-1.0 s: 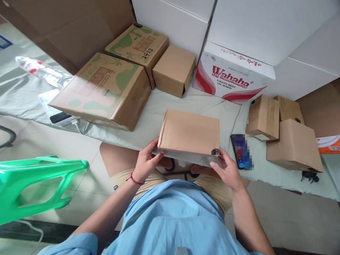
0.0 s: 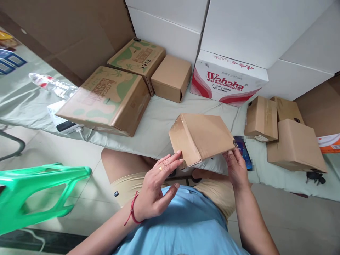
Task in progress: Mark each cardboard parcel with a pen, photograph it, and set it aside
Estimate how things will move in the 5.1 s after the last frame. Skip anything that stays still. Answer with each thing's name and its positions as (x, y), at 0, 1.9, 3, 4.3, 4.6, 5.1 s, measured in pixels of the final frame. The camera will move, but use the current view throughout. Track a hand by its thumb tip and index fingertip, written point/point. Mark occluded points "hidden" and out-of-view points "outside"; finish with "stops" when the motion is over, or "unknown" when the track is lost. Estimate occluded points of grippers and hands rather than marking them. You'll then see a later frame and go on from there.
flat brown cardboard parcel: (202, 139) (189, 141) (187, 141) (188, 147) (189, 146) (186, 141)
right hand: (229, 151)/(226, 144) (216, 158)/(216, 148) unknown

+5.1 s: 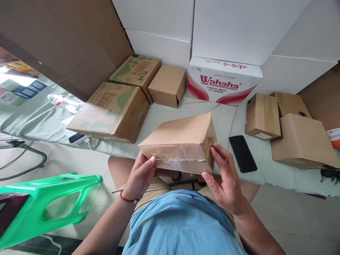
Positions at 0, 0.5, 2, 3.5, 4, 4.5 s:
flat brown cardboard parcel: (180, 143) (174, 142) (174, 135) (174, 143) stops
clear pen with black grip: hidden (213, 141) hidden (228, 161) (216, 165) (219, 160)
left hand: (155, 156)/(156, 147) (156, 157)/(149, 150) (154, 154)/(142, 152) (197, 147)/(199, 131) stops
right hand: (205, 172)/(213, 149) (200, 179)/(202, 155) (209, 160)/(208, 148) (220, 157)/(214, 160) (201, 164)/(201, 166) (207, 158)/(207, 162)

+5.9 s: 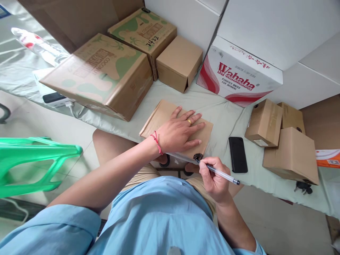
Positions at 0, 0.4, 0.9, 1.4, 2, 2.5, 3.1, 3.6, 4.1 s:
flat brown cardboard parcel: (177, 131) (177, 131) (176, 131) (177, 133) (156, 86) (154, 89) stops
clear pen with black grip: (219, 172) (223, 172) (226, 171) (240, 177) (244, 177) (212, 158) (208, 145) stops
right hand: (200, 164)/(199, 164) (204, 164)/(203, 166) (210, 163)/(210, 164) (225, 166)/(224, 168) (230, 166)/(227, 167) (215, 156)/(209, 149) (296, 178)/(302, 182) (307, 173)/(307, 173) (284, 175)/(308, 172)

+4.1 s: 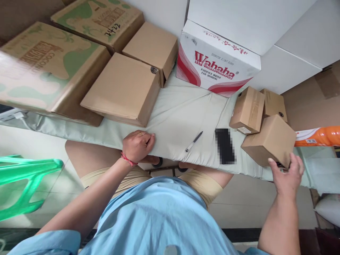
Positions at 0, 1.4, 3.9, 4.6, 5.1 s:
taller brown cardboard parcel: (270, 142) (195, 168) (147, 172) (178, 154) (197, 144)
clear pen with black grip: (194, 142) hidden (208, 152) (260, 170) (239, 158)
left hand: (153, 134)/(147, 146) (127, 149)/(147, 138) (109, 183)/(125, 156) unknown
right hand: (269, 160)/(290, 153) (217, 153)/(213, 146) (210, 148)/(208, 148) (261, 157)/(255, 159) (230, 152)/(228, 151)

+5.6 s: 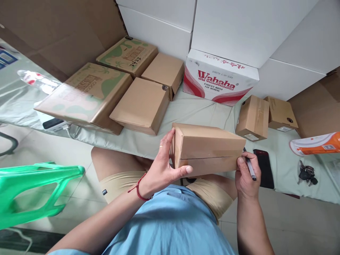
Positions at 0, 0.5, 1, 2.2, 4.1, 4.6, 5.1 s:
taller brown cardboard parcel: (206, 150) (201, 139) (200, 140) (210, 146) hidden hidden (209, 149)
clear pen with black grip: (250, 165) (252, 171) (243, 174) (258, 145) (213, 113) (209, 115) (272, 118)
left hand: (194, 167)/(175, 127) (184, 158)/(180, 145) (169, 146)/(171, 145) (205, 176)/(212, 165) unknown
right hand: (239, 158)/(239, 157) (230, 166)/(240, 161) (220, 171)/(228, 167) (292, 125)/(247, 126) (205, 126)/(207, 129) (201, 127)/(204, 131) (259, 112)/(256, 110)

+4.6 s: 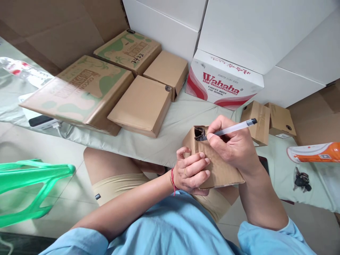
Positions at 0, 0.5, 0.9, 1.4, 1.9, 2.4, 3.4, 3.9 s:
taller brown cardboard parcel: hidden (213, 156) (214, 155) (219, 137) (217, 110) (220, 110) (225, 112) hidden
clear pen with black grip: (227, 130) (293, 136) (241, 160) (246, 164) (258, 173) (258, 173) (258, 173) hidden
black smartphone: (265, 166) (265, 166) (265, 166) (265, 166) (265, 166) (261, 172) (262, 176) (260, 152)
right hand: (210, 136)/(213, 140) (272, 125)/(268, 122) (238, 158)/(236, 152) (231, 155)/(231, 130) (228, 132)/(232, 120) (250, 176)/(273, 179) (252, 177)/(264, 177) (220, 149)/(252, 142)

